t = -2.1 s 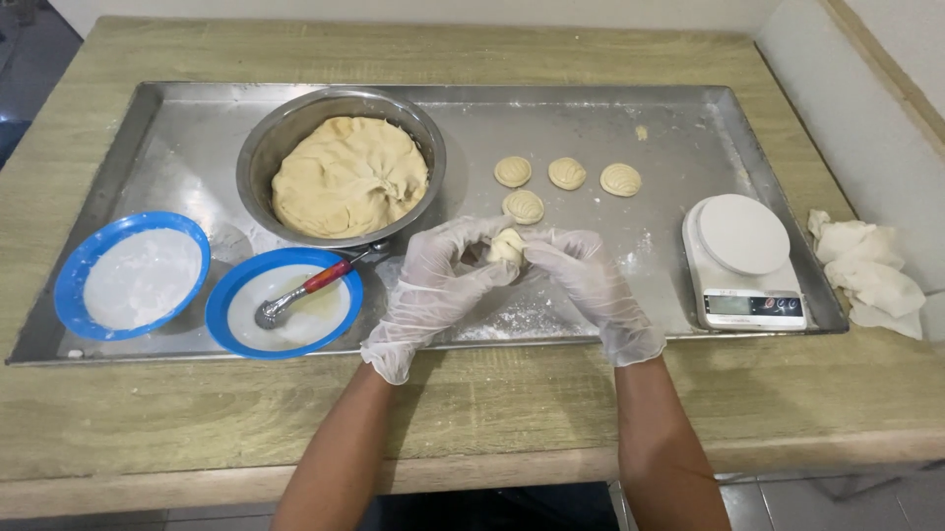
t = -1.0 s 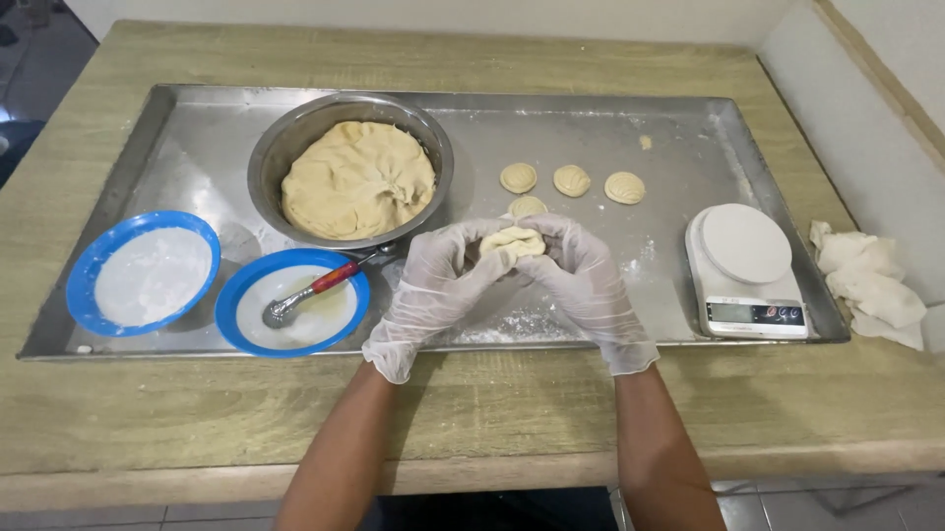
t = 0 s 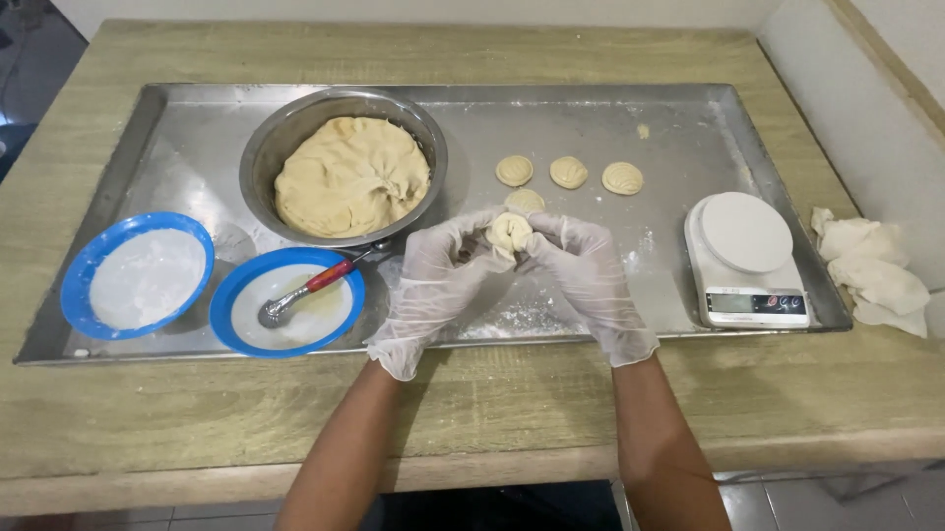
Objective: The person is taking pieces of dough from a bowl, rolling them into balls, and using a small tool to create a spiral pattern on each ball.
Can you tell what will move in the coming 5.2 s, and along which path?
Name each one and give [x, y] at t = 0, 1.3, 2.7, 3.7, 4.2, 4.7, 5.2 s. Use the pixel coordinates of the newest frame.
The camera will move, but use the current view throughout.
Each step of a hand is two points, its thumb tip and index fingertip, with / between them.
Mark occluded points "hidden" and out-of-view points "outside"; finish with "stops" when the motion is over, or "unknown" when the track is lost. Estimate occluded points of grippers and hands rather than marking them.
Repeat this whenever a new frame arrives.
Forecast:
left hand: [519, 253]/[503, 212] [507, 243]/[500, 223] [513, 257]/[515, 226] [523, 263]/[507, 223] [513, 257]/[519, 232] [504, 247]/[498, 226] [523, 267]/[509, 218]
right hand: [514, 234]/[515, 212] [512, 242]/[522, 219] [504, 258]/[516, 236] [508, 248]/[513, 231] [515, 239]/[515, 222] [510, 246]/[516, 229] [516, 239]/[514, 217]

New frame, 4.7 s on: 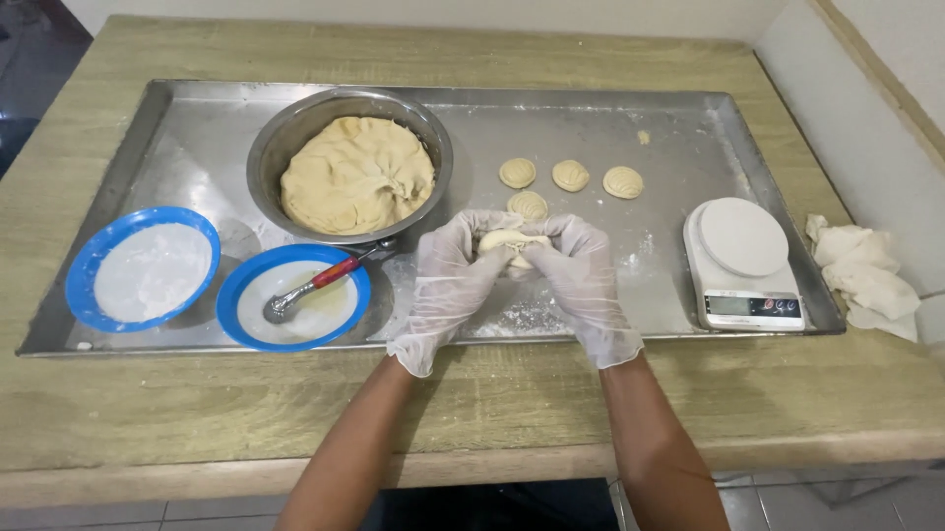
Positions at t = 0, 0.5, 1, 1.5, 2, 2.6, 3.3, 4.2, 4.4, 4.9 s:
left hand: [508, 245]/[503, 224] [527, 264]/[514, 216] [513, 251]/[512, 229] [501, 233]/[505, 204] [540, 271]/[518, 215] [500, 252]/[510, 229] [514, 242]/[508, 226] [524, 253]/[514, 232] [514, 241]/[517, 239] [526, 260]/[513, 215]
right hand: [514, 244]/[519, 228] [521, 238]/[518, 216] [513, 245]/[521, 231] [537, 231]/[524, 208] [525, 233]/[522, 224] [505, 245]/[515, 240] [502, 245]/[508, 225] [510, 249]/[513, 228] [511, 254]/[511, 229] [518, 254]/[517, 228]

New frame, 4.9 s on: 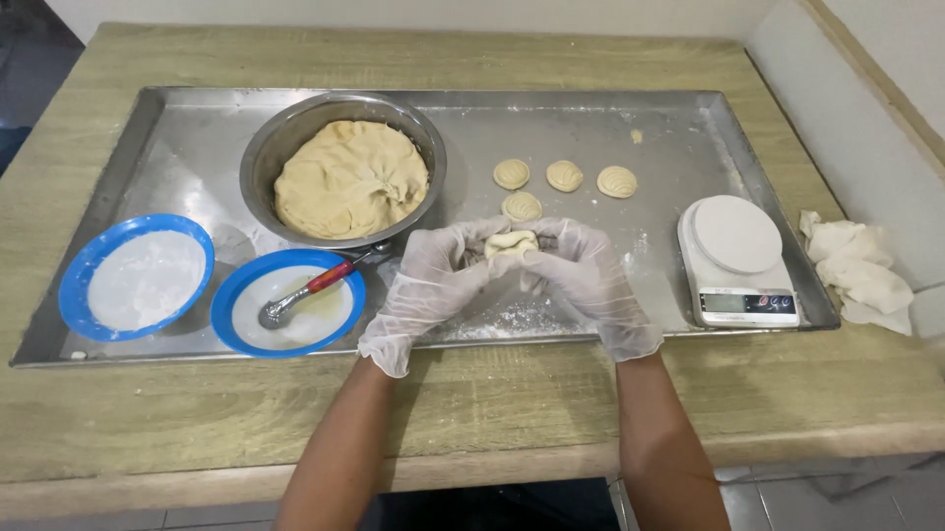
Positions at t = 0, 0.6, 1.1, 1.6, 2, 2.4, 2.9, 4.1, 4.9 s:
small piece of pale dough: [511, 245] [514, 250] [513, 250] [510, 245] [511, 251] [510, 245] [511, 238] [509, 246] [526, 259]
left hand: [521, 263]/[508, 218] [511, 247]/[514, 245] [513, 250]/[508, 222] [514, 249]/[505, 210] [504, 253]/[515, 237] [516, 261]/[513, 215] [523, 267]/[508, 215] [522, 256]/[515, 227] [526, 275]/[517, 244]
right hand: [514, 257]/[512, 232] [514, 254]/[520, 244] [518, 245]/[519, 219] [510, 249]/[508, 228] [500, 253]/[507, 240] [520, 255]/[523, 227] [519, 247]/[527, 213] [514, 248]/[522, 235] [514, 261]/[523, 245]

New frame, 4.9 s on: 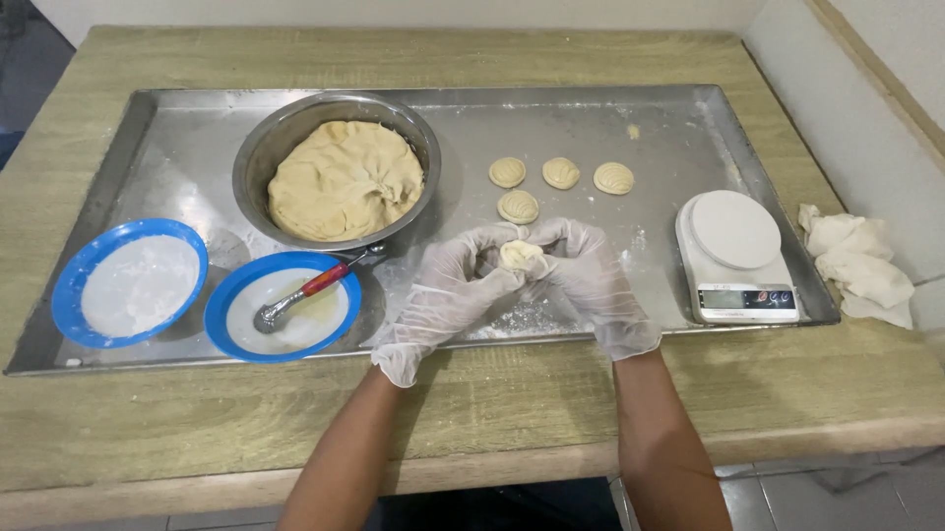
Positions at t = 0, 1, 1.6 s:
small piece of pale dough: [521, 257] [509, 244] [514, 239]
left hand: [522, 274]/[513, 242] [510, 256]/[506, 247] [496, 249]/[501, 218]
right hand: [509, 260]/[519, 243] [509, 248]/[515, 235] [533, 235]/[518, 222]

